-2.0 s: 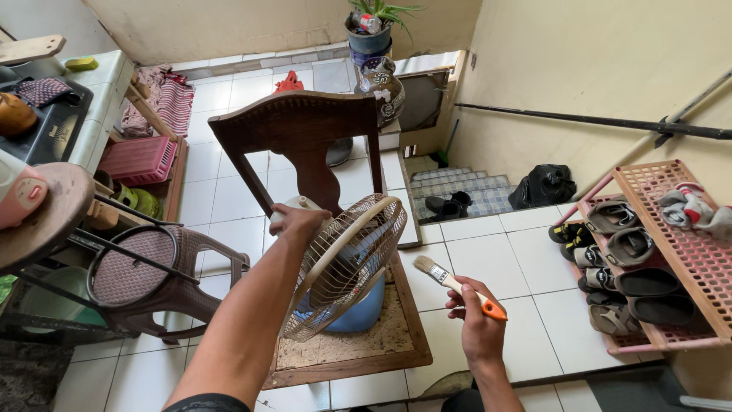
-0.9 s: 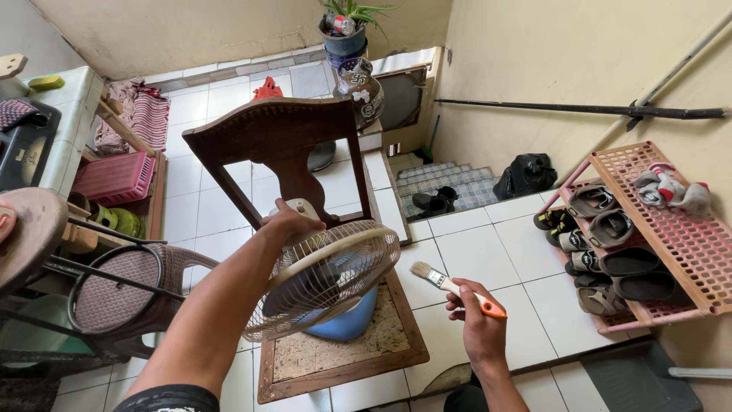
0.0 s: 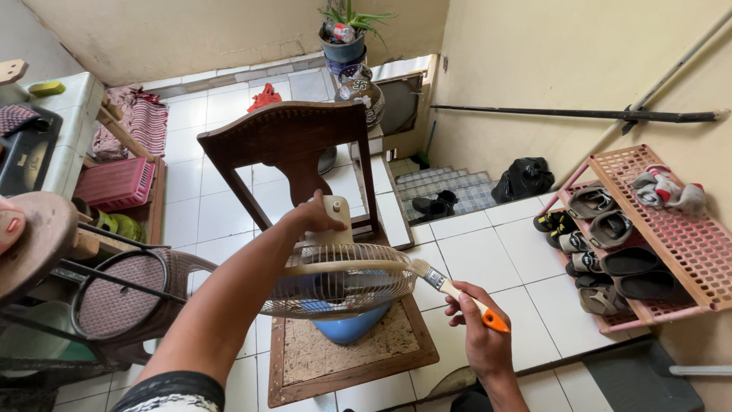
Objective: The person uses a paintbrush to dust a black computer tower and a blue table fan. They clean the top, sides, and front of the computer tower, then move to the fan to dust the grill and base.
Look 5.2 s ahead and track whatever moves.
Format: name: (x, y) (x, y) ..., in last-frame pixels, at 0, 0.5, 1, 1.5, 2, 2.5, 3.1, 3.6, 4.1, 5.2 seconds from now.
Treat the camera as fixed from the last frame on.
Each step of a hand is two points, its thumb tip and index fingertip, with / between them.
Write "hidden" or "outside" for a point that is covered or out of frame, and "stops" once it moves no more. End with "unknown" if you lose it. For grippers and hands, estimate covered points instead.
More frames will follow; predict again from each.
paintbrush with orange-tipped handle: (459, 294) (415, 321) (405, 317) (397, 295) (415, 284) (409, 283) (387, 283) (400, 282) (406, 276) (368, 284)
left hand: (348, 228)/(319, 188) (306, 238)/(299, 230) (306, 261)/(303, 250) (303, 261)/(301, 250) (303, 261)/(301, 251) (303, 260)/(302, 250) (306, 259)/(305, 250) stops
right hand: (466, 293)/(452, 283) (417, 331)/(411, 310) (402, 323)/(398, 299) (397, 297)/(392, 280) (413, 285)/(408, 269) (403, 293)/(399, 270) (384, 293)/(383, 263) (385, 292)/(380, 263) (393, 294)/(389, 263) (364, 297)/(362, 272)

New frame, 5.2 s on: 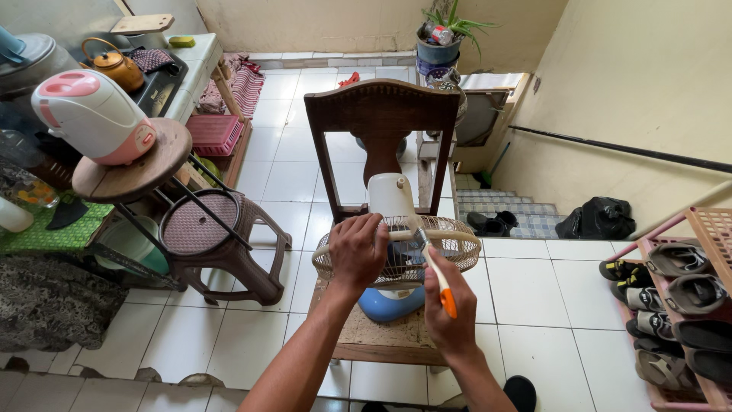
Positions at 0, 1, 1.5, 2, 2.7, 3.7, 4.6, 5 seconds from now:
paintbrush with orange-tipped handle: (433, 265) (468, 281) (460, 303) (477, 311) (495, 318) (465, 322) (436, 306) (404, 326)
left hand: (381, 227)/(380, 222) (381, 226)/(380, 221) (379, 227)/(379, 221) (385, 233)/(382, 224) (380, 260)/(360, 231) (395, 328)/(377, 307) (389, 327)/(365, 310) (390, 329)/(367, 309)
right hand: (428, 275)/(429, 254) (463, 285)/(461, 266) (468, 300)/(459, 285) (477, 319)/(475, 299) (489, 325)/(491, 303) (465, 329)/(460, 314) (431, 316)/(428, 302) (407, 330)/(401, 317)

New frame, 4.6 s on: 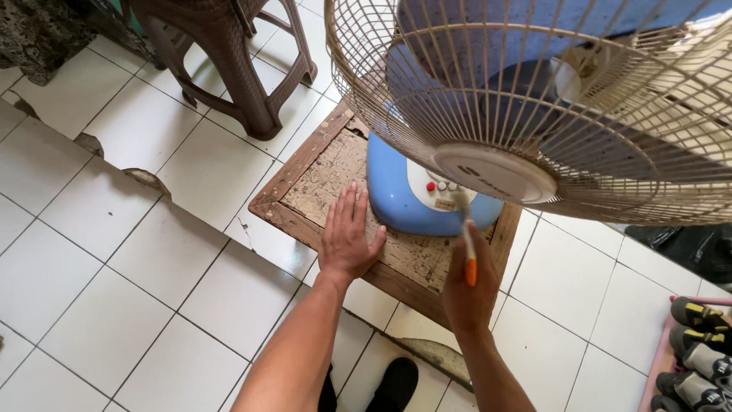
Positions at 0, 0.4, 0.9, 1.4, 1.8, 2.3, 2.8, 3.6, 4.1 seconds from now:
paintbrush with orange-tipped handle: (468, 236) (405, 236) (405, 202) (387, 185) (420, 213) (450, 219) (412, 237) (455, 244) (466, 246)
left hand: (381, 228)/(362, 188) (381, 230)/(365, 189) (382, 230)/(370, 188) (383, 228)/(370, 190) (383, 231)/(380, 189) (381, 231)/(383, 191) (378, 231)/(382, 192) (375, 233)/(378, 195) (373, 233)/(376, 194)
right hand: (453, 244)/(459, 223) (407, 243)/(409, 221) (398, 208)/(403, 189) (378, 186)/(383, 172) (422, 212)/(426, 195) (454, 219)/(457, 210) (414, 244)/(418, 226) (445, 252)/(451, 233) (458, 249)/(464, 232)

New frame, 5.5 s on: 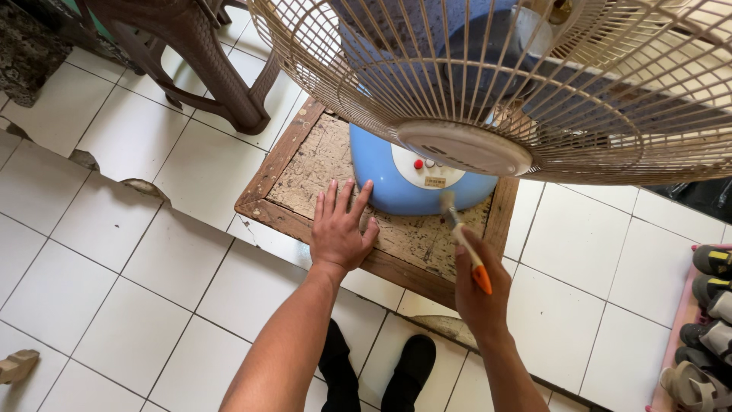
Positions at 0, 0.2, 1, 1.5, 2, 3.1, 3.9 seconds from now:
paintbrush with orange-tipped handle: (463, 240) (489, 236) (473, 205) (463, 200) (458, 196) (468, 193) (456, 191)
right hand: (463, 248)/(466, 229) (475, 246)/(476, 228) (460, 209)/(460, 193) (454, 201)/(456, 185) (452, 198)/(451, 183) (463, 190)/(463, 180) (455, 191)/(457, 175)

